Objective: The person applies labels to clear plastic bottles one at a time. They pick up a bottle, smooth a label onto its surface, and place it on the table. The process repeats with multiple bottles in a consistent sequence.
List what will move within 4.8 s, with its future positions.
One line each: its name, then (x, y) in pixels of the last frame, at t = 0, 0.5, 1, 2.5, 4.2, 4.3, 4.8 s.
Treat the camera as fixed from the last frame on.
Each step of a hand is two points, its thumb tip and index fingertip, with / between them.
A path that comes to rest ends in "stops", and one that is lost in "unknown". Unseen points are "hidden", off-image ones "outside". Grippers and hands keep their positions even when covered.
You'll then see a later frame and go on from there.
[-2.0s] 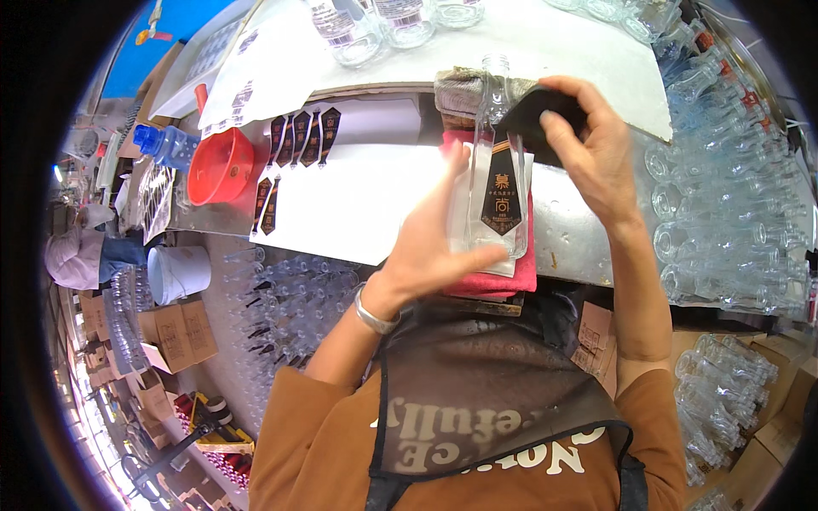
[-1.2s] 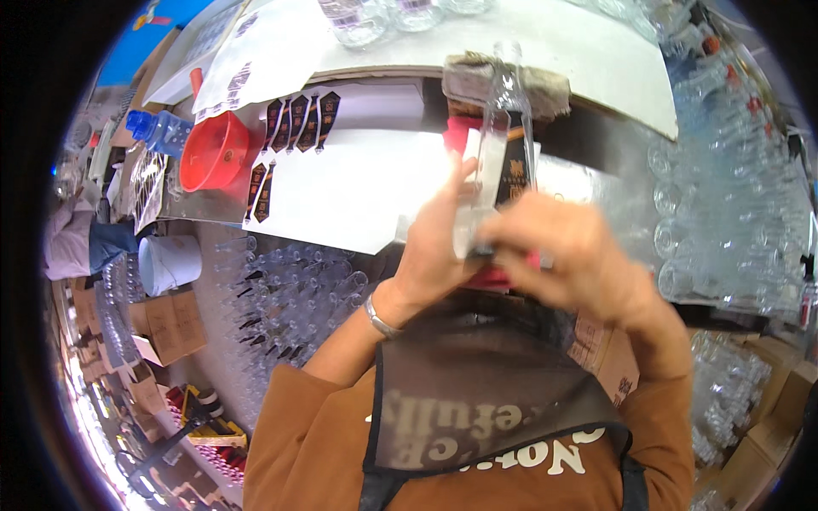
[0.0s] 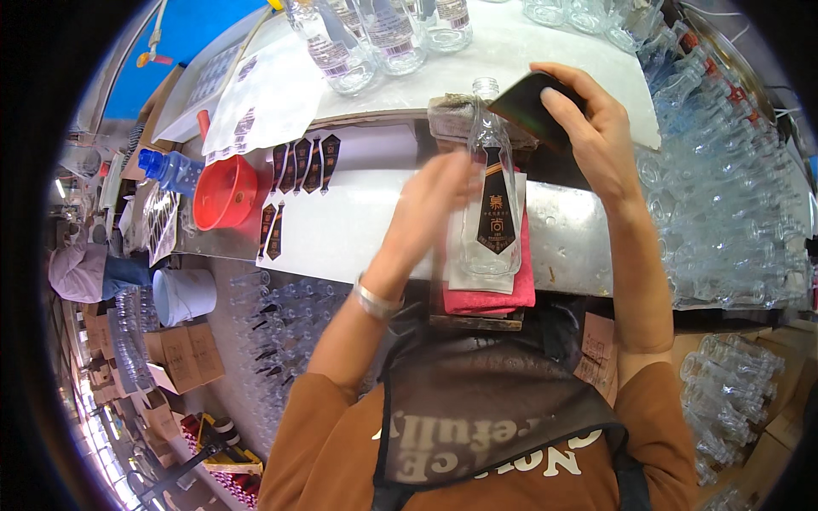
clear bottle with black tie label: (491, 189) (487, 191) (487, 189) (492, 183) (487, 173) (487, 171) (488, 184)
black squeegee card: (534, 109) (539, 151) (519, 130) (539, 275) hidden hidden (561, 280)
left hand: (457, 148)/(472, 160) (481, 122)/(493, 154) (455, 138)/(471, 146) (499, 267)/(458, 188) (485, 242)/(485, 228) (492, 252)/(490, 232) (483, 218)/(484, 164)
right hand: (547, 93)/(533, 71) (549, 136)/(538, 113) (531, 129)/(518, 101) (528, 239)/(521, 227) (496, 272)/(516, 213) (498, 271)/(517, 212) (525, 231)/(522, 193)

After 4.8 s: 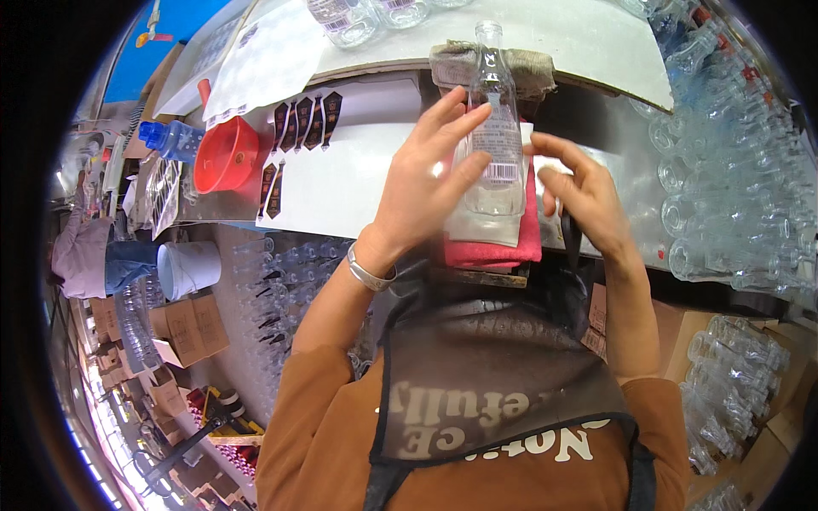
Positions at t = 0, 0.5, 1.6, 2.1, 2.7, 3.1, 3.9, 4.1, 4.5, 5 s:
clear bottle with black tie label: (493, 130) (492, 133) (492, 134) (497, 136) (503, 136) (488, 128) (490, 137) (488, 138) (522, 164) outside
black squeegee card: (570, 236) (544, 225) (534, 150) (496, 96) (517, 64) (496, 207) (520, 150) (526, 90) (589, 160) outside
clear barcode label: (497, 151) (493, 149) (495, 151) (500, 152) (501, 151) (486, 153) (494, 157) (493, 156) (508, 62) outside
left hand: (488, 165)/(489, 110) (485, 165)/(486, 116) (486, 170)/(489, 118) (493, 175)/(445, 89) (497, 229)/(437, 125) (482, 225)/(451, 143) (463, 213)/(429, 129) (456, 137)/(441, 107) (520, 187)/(493, 112) (464, 173)/(443, 114)
right hand: (532, 182)/(529, 146) (507, 153)/(516, 130) (546, 137)/(541, 108) (507, 95)/(486, 69) (512, 114)/(497, 95) (529, 196)/(519, 175) (518, 119)/(512, 104) (541, 102)/(528, 78) (537, 87)/(527, 73) unknown

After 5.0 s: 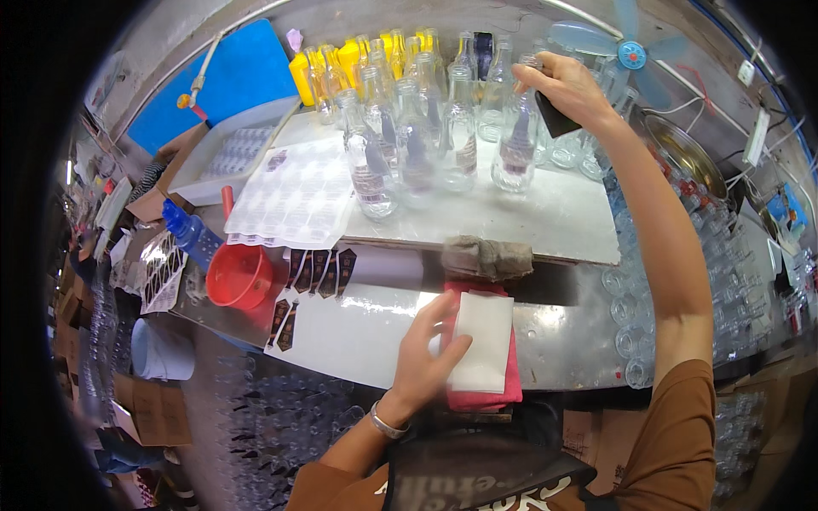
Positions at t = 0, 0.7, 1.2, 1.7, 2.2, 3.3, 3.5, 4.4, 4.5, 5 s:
clear bottle with black tie label: (518, 134) (482, 115) hidden hidden hidden hidden hidden hidden hidden hidden
clear bottle: (540, 145) (535, 117) (509, 291) (482, 305) (493, 308) (493, 308) (493, 308) (484, 310) (486, 309) (490, 304)
black squeegee card: (557, 115) (564, 111) (559, 238) (516, 406) (546, 402) (550, 403) (550, 401) (547, 392) (546, 391) (544, 385)
black tie-shaped label: (345, 268) (345, 268) (345, 268) (345, 268) (345, 268) (333, 310) (327, 310) (411, 305) (470, 278) (492, 328)
left hand: (465, 339)/(450, 292) (470, 341)/(462, 306) (498, 336)/(478, 271) (481, 334)/(466, 297) (378, 351)/(348, 319) (355, 354)/(329, 332) (344, 323)/(324, 306) (402, 323)/(407, 318) (462, 315)/(468, 302) (484, 362)/(492, 344)
right hand: (515, 70)/(529, 82) (541, 75)/(555, 65) (505, 186)/(509, 188) (499, 365)/(507, 330) (540, 362)/(538, 341) (545, 361)/(542, 351) (543, 354)/(539, 343) (503, 377)/(512, 332) (504, 377)/(512, 332) (519, 347)/(516, 313)

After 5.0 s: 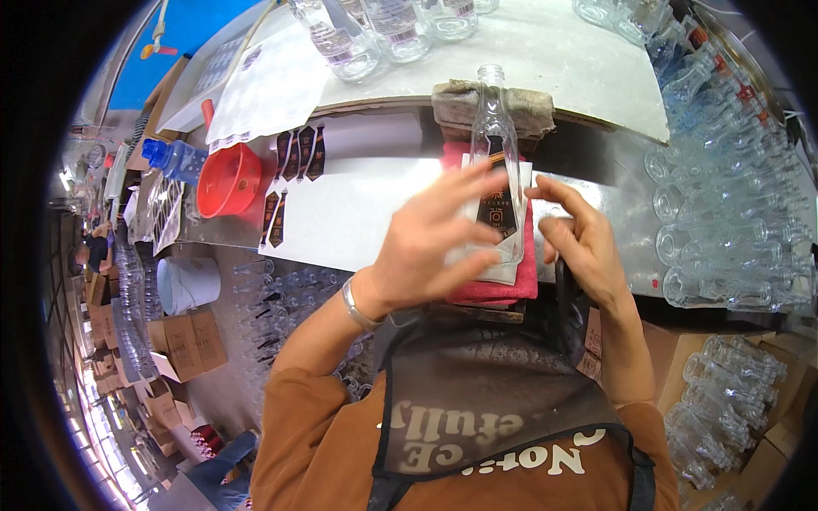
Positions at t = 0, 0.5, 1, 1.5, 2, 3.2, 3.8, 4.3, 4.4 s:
black squeegee card: (566, 281) (538, 264) (542, 267) (542, 280) (542, 281) (563, 179) (499, 141) (521, 113) (498, 248)
left hand: (487, 244)/(497, 220) (492, 188)/(498, 136) (493, 188)/(486, 128) (481, 217)/(463, 164) (486, 215)/(469, 166) (486, 219)/(466, 165) (494, 222)/(466, 168) (483, 272)/(456, 186) (477, 273)/(449, 185)
right hand: (537, 227)/(535, 184) (507, 208)/(517, 169) (510, 205)/(515, 169) (510, 219)/(515, 181) (512, 220)/(515, 186) (573, 155)/(559, 148) (512, 114)/(493, 89) (524, 150)/(511, 130) (517, 264)/(510, 252)

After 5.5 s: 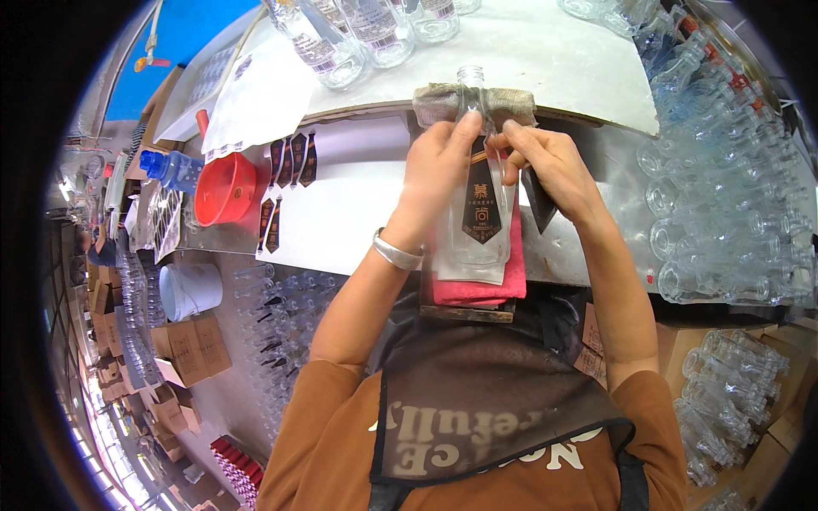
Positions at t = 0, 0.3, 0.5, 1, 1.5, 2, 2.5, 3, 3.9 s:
black squeegee card: (538, 201) (531, 197) (532, 196) (541, 185) (498, 105) (497, 167) (534, 198) (485, 189) (519, 303)
left hand: (467, 115)/(474, 146) (458, 123)/(480, 141) (457, 124)/(482, 141) (447, 125)/(476, 143) (422, 140)/(455, 146) (406, 147)/(434, 149) (406, 152)/(430, 153) (401, 172)/(419, 164) (469, 272)/(437, 182)
right hand: (506, 122)/(494, 150) (477, 120)/(496, 162) (480, 121)/(494, 162) (523, 114)/(509, 138) (505, 92)/(487, 68) (499, 180)/(474, 163) (536, 200)/(517, 179) (484, 209)/(461, 194) (524, 289)/(503, 274)

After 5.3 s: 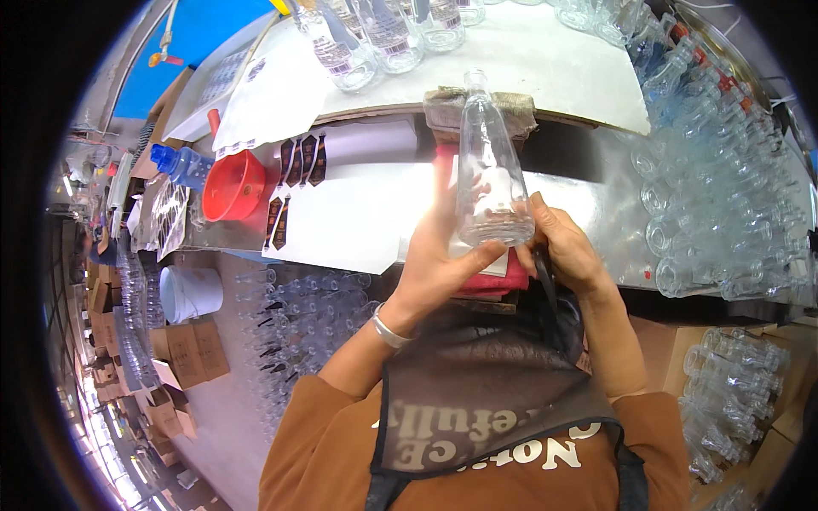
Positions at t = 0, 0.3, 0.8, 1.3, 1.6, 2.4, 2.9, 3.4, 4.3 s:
black squeegee card: (546, 275) (535, 297) hidden hidden hidden hidden hidden (541, 270) (533, 256)
clear barcode label: (256, 69) (256, 69) (256, 69) (253, 70) (263, 90) (275, 131) (479, 156) (478, 184) (485, 187)
left hand: (501, 247)/(449, 164) (486, 250)/(450, 179) (473, 256)/(434, 178) (277, 68)/(253, 73) (299, 97)/(276, 92) (276, 144)/(277, 138) (481, 228)/(489, 174) (473, 204)/(470, 154) (483, 207)/(482, 156)
right hand: (542, 188)/(509, 216) (508, 236)/(513, 206) (535, 240)/(532, 212) (565, 208)/(564, 189) (563, 210)/(561, 192) (554, 247)/(551, 205) (496, 255)/(512, 199) (519, 199)/(514, 180) (504, 193)/(508, 170)

